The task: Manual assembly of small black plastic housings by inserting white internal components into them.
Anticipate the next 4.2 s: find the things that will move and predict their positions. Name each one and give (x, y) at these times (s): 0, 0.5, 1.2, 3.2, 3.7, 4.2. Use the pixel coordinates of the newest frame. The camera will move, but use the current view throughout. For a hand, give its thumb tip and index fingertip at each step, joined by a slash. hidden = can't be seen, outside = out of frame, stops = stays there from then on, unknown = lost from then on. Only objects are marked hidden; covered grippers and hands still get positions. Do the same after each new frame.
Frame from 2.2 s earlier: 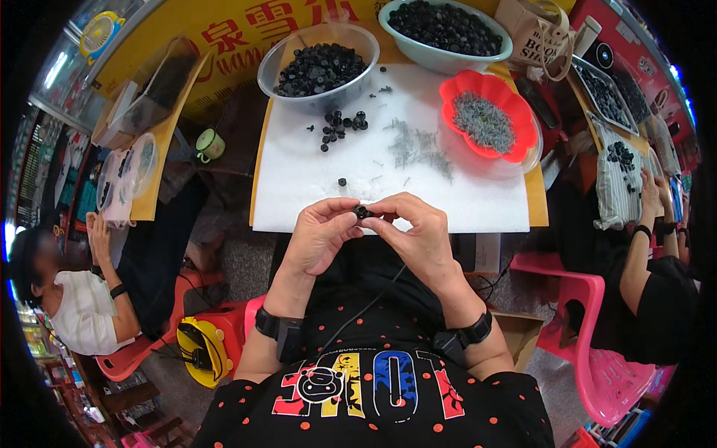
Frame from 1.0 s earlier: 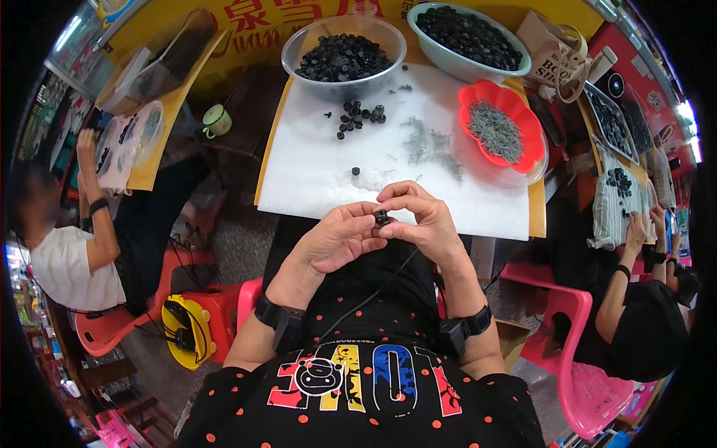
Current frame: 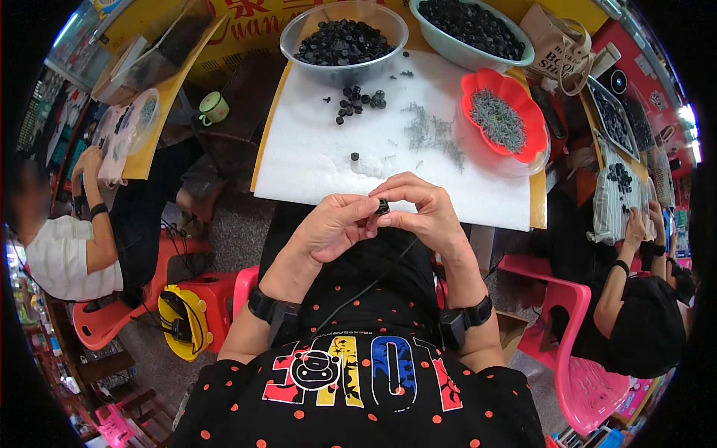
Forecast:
small black round plastic housing: (381, 207) (378, 208) (373, 207) (378, 196) (374, 195) (368, 195)
left hand: (369, 198)/(376, 210) (364, 200)/(375, 207) (363, 199)/(370, 205) (365, 193)/(372, 183) (358, 195)/(367, 185) (359, 198)/(366, 183)
right hand: (379, 221)/(374, 198) (372, 222)/(373, 203) (369, 218)/(367, 198) (378, 201)/(379, 187) (366, 204)/(374, 197) (369, 204)/(370, 185)

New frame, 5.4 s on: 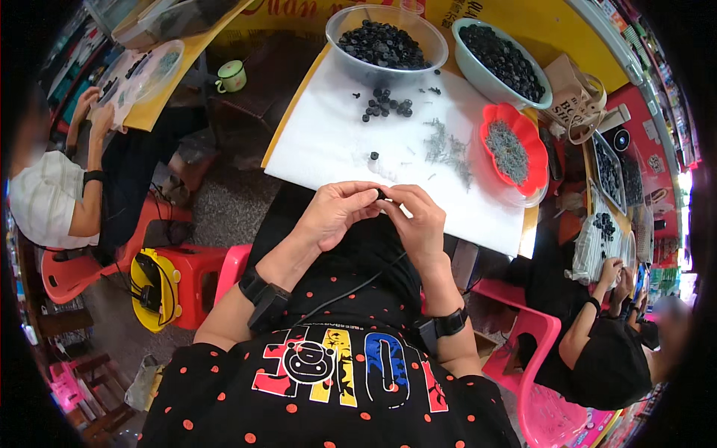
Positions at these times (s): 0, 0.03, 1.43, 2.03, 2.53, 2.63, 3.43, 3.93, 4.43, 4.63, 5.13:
small black round plastic housing: (380, 195) (380, 195) (379, 201) (381, 198) (383, 196) (382, 194) (369, 201) (358, 201) (352, 193) (349, 182) (362, 192)
left hand: (370, 189)/(381, 185) (369, 189)/(380, 185) (366, 196)/(372, 197) (376, 199)/(384, 191) (376, 197)/(383, 190) (374, 192)/(382, 190) (364, 201)/(369, 191) (354, 202)/(357, 192) (353, 193)/(355, 186) (350, 181)/(355, 172) (351, 187)/(360, 184)
right hand: (382, 201)/(386, 190) (381, 201)/(386, 190) (377, 203)/(385, 200) (388, 193)/(390, 205) (390, 189)/(382, 204) (387, 191)/(386, 201) (369, 211)/(377, 189) (361, 209)/(369, 199) (356, 209)/(368, 207) (366, 202)/(379, 196) (379, 206)/(385, 189)

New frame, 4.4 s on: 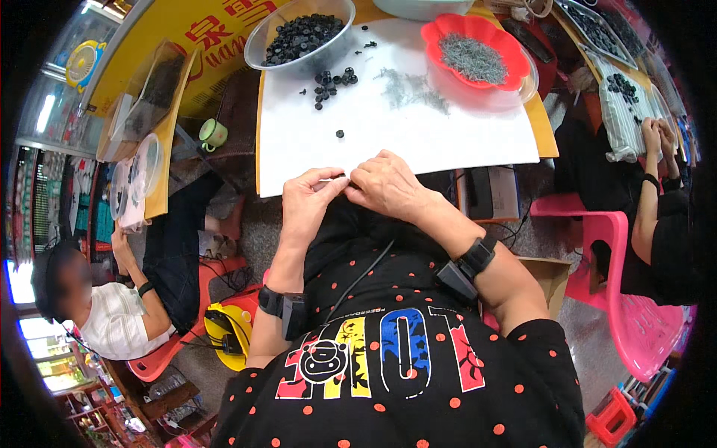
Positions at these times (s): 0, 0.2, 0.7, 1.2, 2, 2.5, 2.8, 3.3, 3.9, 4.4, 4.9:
right hand: (351, 190)/(361, 182) (352, 180)/(363, 168) (356, 178)/(354, 160) (354, 178)/(354, 162) (355, 176)/(357, 163) (363, 165)/(363, 153) (363, 167)/(361, 157) (358, 177)/(357, 164) (356, 181)/(356, 167) stops

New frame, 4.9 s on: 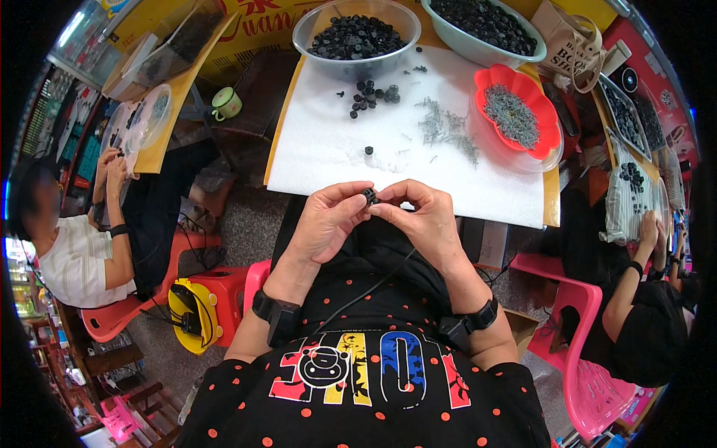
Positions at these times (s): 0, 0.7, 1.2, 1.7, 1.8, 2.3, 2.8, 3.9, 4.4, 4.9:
small black round plastic housing: (369, 195) (371, 202) (374, 204) (375, 206) (376, 207) (377, 207) (428, 165) hidden hidden hidden
small black round plastic housing: (369, 150) (369, 150) (369, 150) (369, 150) (369, 150) (369, 150) (369, 150) (370, 151) (440, 172) (442, 173)
left hand: (358, 197)/(367, 183) (360, 200)/(365, 180) (362, 197)/(367, 190) (362, 199)/(367, 193) (362, 200)/(367, 194) (364, 201)/(363, 195) (346, 179)/(361, 181) (335, 142)/(336, 137) (399, 140)/(401, 134) (399, 147)/(407, 141)
right hand: (376, 206)/(381, 196) (374, 215)/(370, 192) (374, 217)/(372, 197) (374, 219)/(371, 197) (374, 219)/(372, 197) (372, 218)/(369, 200) (422, 174)/(417, 164) (377, 157)/(371, 145) (437, 178)/(429, 159) (446, 176)/(441, 165)

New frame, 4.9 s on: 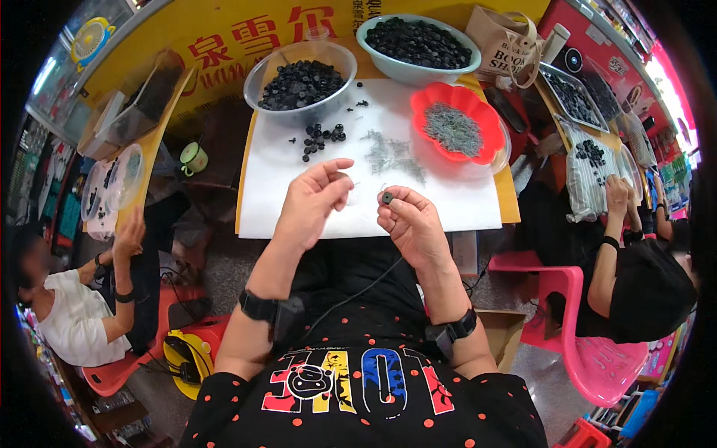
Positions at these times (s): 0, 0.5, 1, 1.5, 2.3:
small black round plastic housing: (387, 198) (362, 212) (357, 215) stops
left hand: (347, 182)/(354, 174) (349, 209)/(351, 202) (345, 211)/(347, 207) stops
right hand: (393, 199)/(387, 191) (372, 213)/(361, 202) (365, 217)/(358, 206) (361, 219)/(356, 207) (358, 222)/(356, 210)

